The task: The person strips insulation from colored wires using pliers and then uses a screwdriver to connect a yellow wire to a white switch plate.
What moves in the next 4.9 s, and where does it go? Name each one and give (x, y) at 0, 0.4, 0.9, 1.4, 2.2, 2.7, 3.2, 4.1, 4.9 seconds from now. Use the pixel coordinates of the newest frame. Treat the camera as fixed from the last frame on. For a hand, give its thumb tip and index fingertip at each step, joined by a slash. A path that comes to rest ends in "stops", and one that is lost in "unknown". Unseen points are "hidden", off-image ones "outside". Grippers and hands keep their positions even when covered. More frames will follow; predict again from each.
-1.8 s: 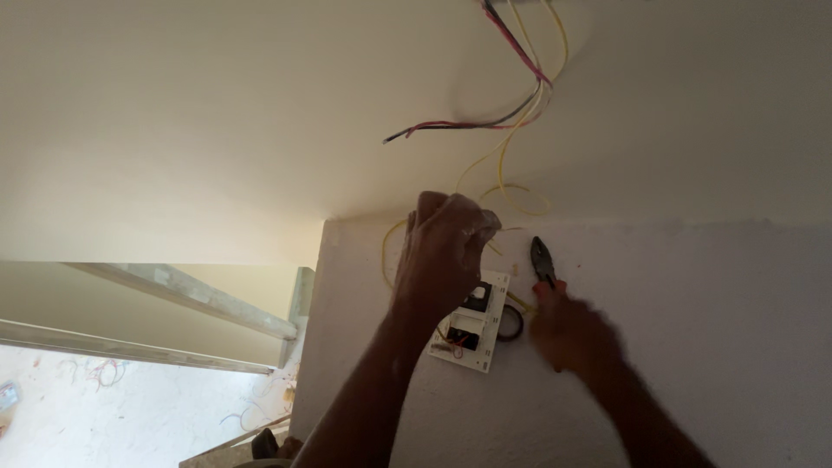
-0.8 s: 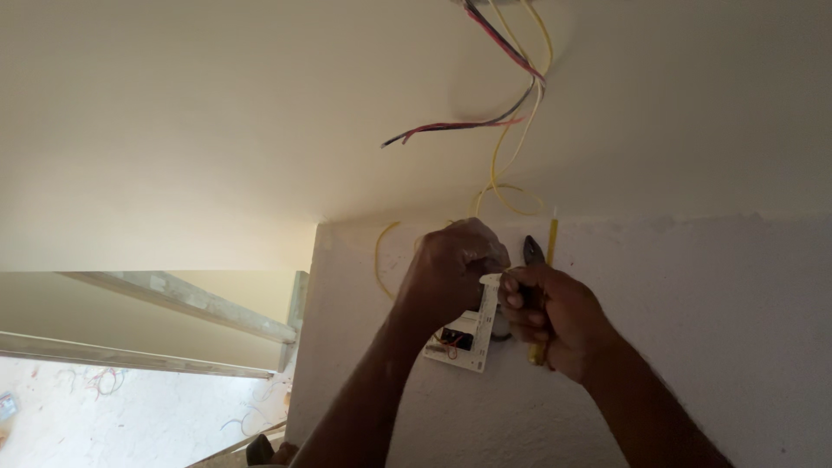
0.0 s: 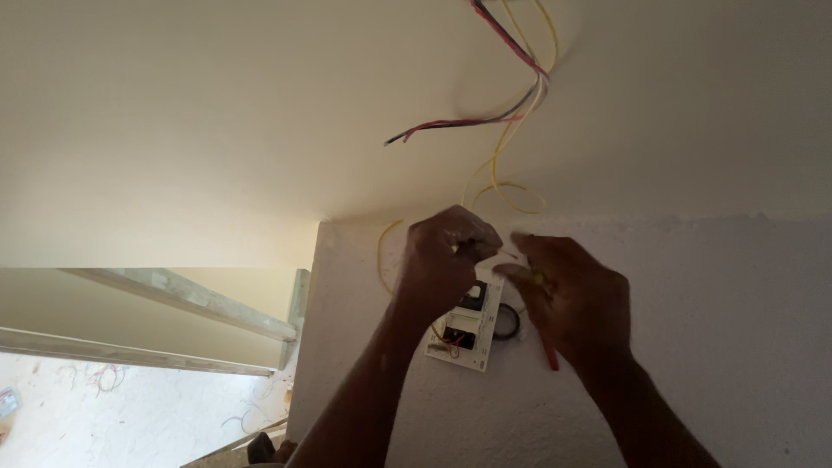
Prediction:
yellow screwdriver: (538, 279) (565, 257) (563, 252) (579, 251) (567, 279) (556, 286) (580, 244) (523, 288) (519, 266)
white switch plate: (467, 321) (467, 321) (467, 321) (467, 321) (467, 321) (467, 321) (467, 321) (451, 281) (451, 248)
pale yellow wire: (506, 140) (508, 143) (507, 143) (506, 144) (515, 151) (515, 149) (481, 129) stops
left hand: (488, 239)/(489, 243) (492, 241)/(492, 246) (488, 243)/(491, 255) (496, 251)/(496, 250) (508, 264)/(503, 262) (504, 260)/(506, 254) (468, 223)/(451, 224) (459, 282)/(430, 288) (460, 255)/(422, 261)
right hand: (515, 272)/(528, 250) (532, 259)/(524, 265) (525, 262)/(523, 255) (524, 261)/(521, 255) (525, 260)/(528, 261) (534, 268)/(530, 248) (533, 250)/(536, 251) (536, 299)/(531, 281) (527, 277)/(535, 267)

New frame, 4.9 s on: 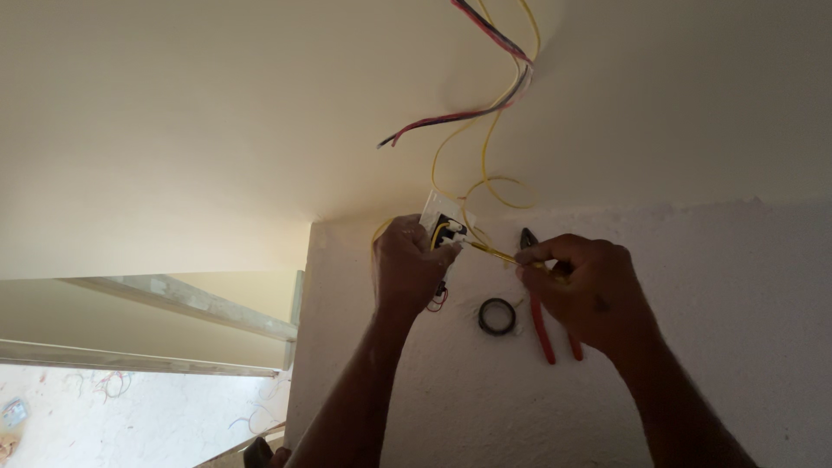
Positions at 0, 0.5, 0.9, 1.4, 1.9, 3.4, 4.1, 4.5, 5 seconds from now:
yellow screwdriver: (515, 260) (513, 255) (518, 253) (513, 252) (514, 257) (548, 233) (535, 230) (540, 218) (558, 214)
white switch plate: (443, 244) (442, 241) (440, 238) (441, 240) (441, 241) (434, 255) (448, 248) (462, 248) (464, 246)
left hand: (456, 251)/(417, 258) (455, 248)/(421, 215) (450, 247)/(418, 216) (451, 246)/(417, 215) (451, 250)/(418, 216) (439, 262)/(416, 262) (463, 236)/(420, 185) (481, 252)/(459, 207) (484, 257)/(440, 166)
right hand: (523, 271)/(531, 260) (519, 253)/(532, 262) (519, 256)/(530, 243) (522, 255)/(530, 252) (520, 256)/(527, 256) (548, 269)/(555, 250) (512, 257)/(515, 242) (518, 249)/(518, 236) (526, 241)/(525, 232)

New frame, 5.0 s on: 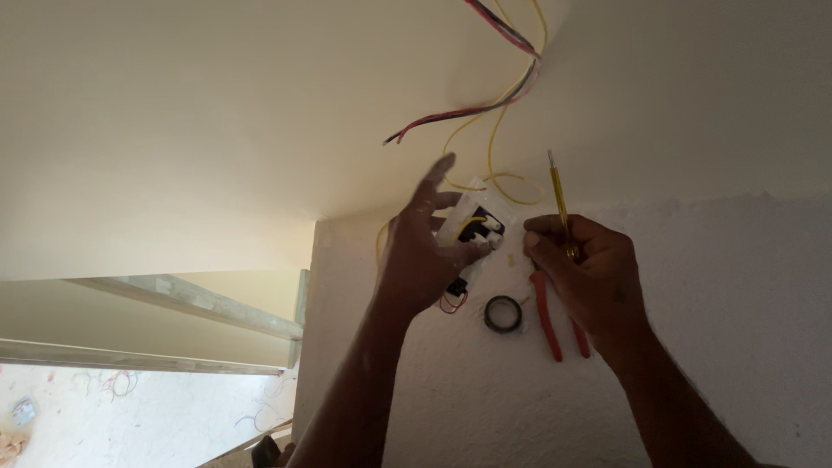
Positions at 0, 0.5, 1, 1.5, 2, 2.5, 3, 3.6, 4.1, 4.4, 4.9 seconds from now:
yellow screwdriver: (563, 211) (605, 182) (555, 230) (534, 240) (515, 258) (566, 205) (558, 208) (542, 212) (556, 212) stops
white switch plate: (469, 243) (503, 254) (505, 285) (479, 253) (493, 262) (498, 262) (500, 269) stops
pale yellow wire: (476, 117) (476, 117) (476, 117) (521, 138) (517, 154) (592, 127) (575, 132) (568, 137) (586, 130) stops
left hand: (489, 254)/(444, 163) (515, 278)/(505, 209) (500, 285)/(495, 215) (453, 227)/(462, 212) (478, 234)/(470, 217) (495, 239)/(482, 210) (499, 250)/(482, 217) stops
right hand: (532, 238)/(530, 229) (565, 210)/(559, 204) (566, 251)/(578, 241) (536, 296)/(530, 286) (519, 305)/(513, 304) (552, 235)/(545, 226) (546, 238)/(543, 224) (536, 242)/(539, 226) (537, 248)/(542, 242) (537, 245)/(536, 239) (534, 237)/(537, 243)

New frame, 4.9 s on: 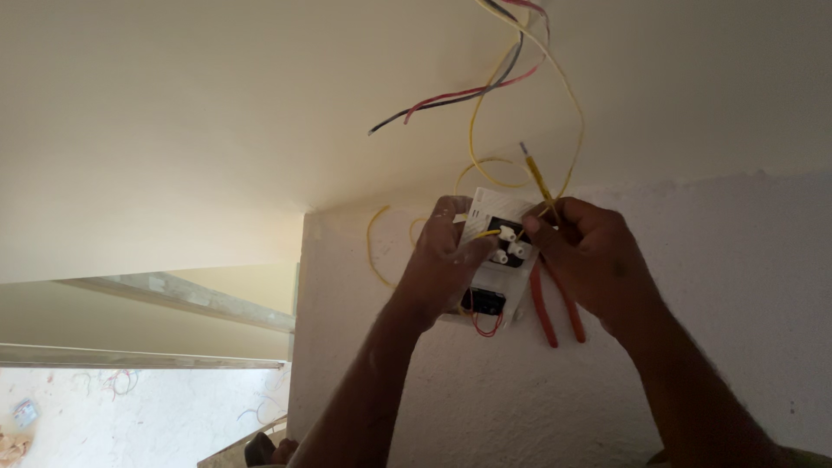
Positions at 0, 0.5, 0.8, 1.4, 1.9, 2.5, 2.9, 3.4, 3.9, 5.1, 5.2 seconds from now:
yellow screwdriver: (545, 192) (538, 198) (542, 213) (554, 231) (556, 230) (526, 238) (520, 245) stops
white switch plate: (495, 261) (494, 264) (474, 255) (453, 245) (454, 244) (447, 243) (444, 243) stops
pale yellow wire: (576, 107) (569, 106) (550, 102) (537, 111) (538, 110) (529, 112) (526, 110) (526, 110) (524, 109) (515, 114) (514, 114)
left hand: (492, 239)/(475, 210) (492, 239)/(477, 212) (466, 228)/(451, 208) (445, 221)/(423, 201) (444, 216)/(425, 197) (439, 220)/(417, 198) (434, 221)/(413, 197) stops
right hand: (527, 223)/(530, 229) (524, 225)/(527, 230) (543, 236)/(539, 214) (553, 239)/(576, 225) (559, 239)/(580, 223) (536, 251)/(555, 250) (519, 250)/(537, 239) (513, 255)/(542, 247) (518, 261)/(543, 267) (514, 264)/(539, 254) (510, 259)/(537, 246)

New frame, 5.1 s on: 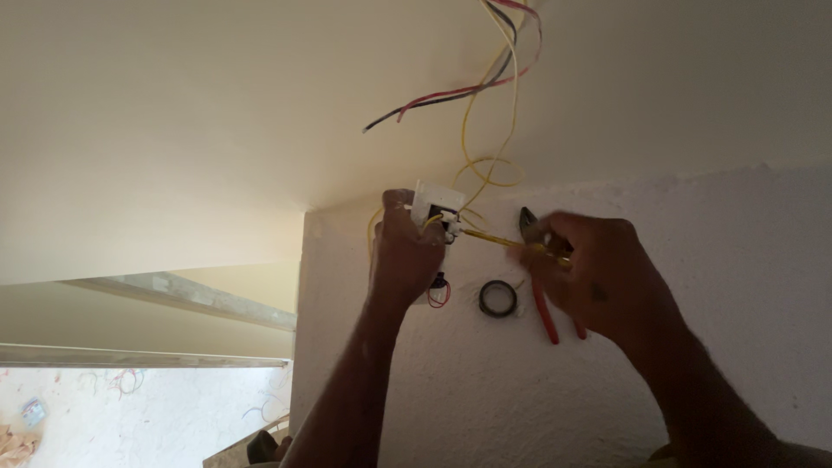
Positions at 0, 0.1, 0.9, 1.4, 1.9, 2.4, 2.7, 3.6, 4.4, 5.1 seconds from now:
red-handled pliers: (538, 277) (538, 277) (538, 277) (538, 277) (538, 277) (538, 277) (538, 277) (539, 258) (538, 254) (592, 203)
yellow screwdriver: (515, 246) (518, 245) (496, 244) (494, 244) (503, 267) (513, 247) (561, 217) (470, 294) stops
white switch plate: (439, 241) (440, 240) (426, 219) (421, 214) (435, 229) (445, 236) (441, 241) (448, 248) stops
pale yellow wire: (515, 110) (515, 110) (518, 105) (518, 94) (516, 103) (511, 100) (487, 99) (463, 94) stops
red wire: (520, 75) (520, 75) (520, 75) (520, 75) (520, 75) (520, 75) (520, 75) (520, 75) (531, 74) (470, 41)
black wire: (491, 82) (491, 82) (491, 82) (491, 82) (491, 82) (491, 82) (491, 82) (491, 82) (501, 83) (454, 59)
left hand: (432, 226)/(411, 200) (433, 221)/(413, 197) (422, 208)/(402, 181) (414, 209)/(401, 174) (434, 226)/(431, 183) (440, 213)/(423, 175) (432, 222)/(415, 198) (427, 193)/(387, 156) (439, 141)/(429, 130) (457, 171)/(460, 178)
right hand: (515, 261)/(540, 251) (511, 256)/(538, 242) (499, 259)/(517, 278) (492, 260)/(512, 261) (508, 273)/(523, 275) (524, 248)/(539, 273) (565, 227)/(567, 241) (529, 318)/(565, 257) (533, 313)/(572, 267) (562, 222)/(549, 221)

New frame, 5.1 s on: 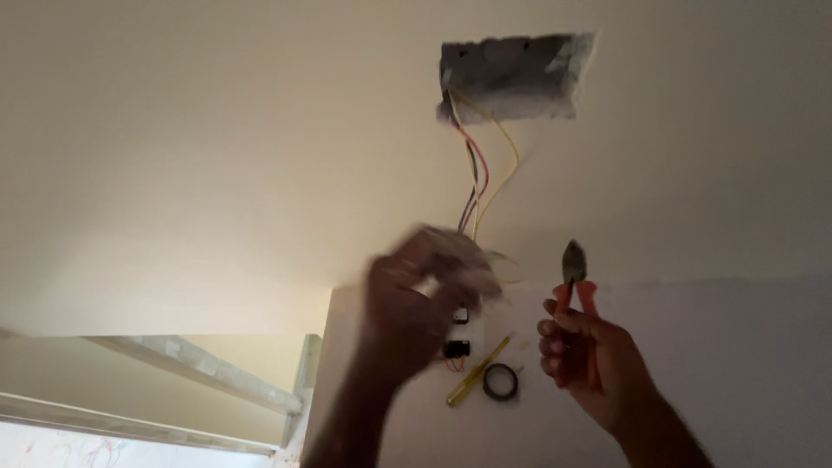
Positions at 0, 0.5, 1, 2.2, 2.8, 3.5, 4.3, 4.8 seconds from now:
red-handled pliers: (576, 299) (552, 336) (548, 320) (541, 250) (562, 234) (520, 260) (536, 195) (473, 306)
red wire: (485, 182) (474, 196) (481, 193) (476, 221) (474, 219) (489, 213) (504, 193) (468, 187)
black wire: (473, 189) (464, 198) (479, 206) (484, 230) (483, 237) (460, 226) (472, 222) (529, 201)
left hand: (470, 264)/(473, 271) (483, 288)/(484, 283) (434, 265)/(442, 253) (463, 310)/(466, 311) (452, 298)/(451, 297) (430, 267)/(437, 272) (410, 249)/(389, 234) (467, 259)/(504, 278)
right hand: (562, 315)/(551, 313) (536, 361)/(527, 351) (536, 348)/(527, 348) (495, 278)/(498, 259) (511, 268)/(521, 259) (489, 297)/(489, 274) (528, 237)/(526, 242) (487, 336)/(489, 339)

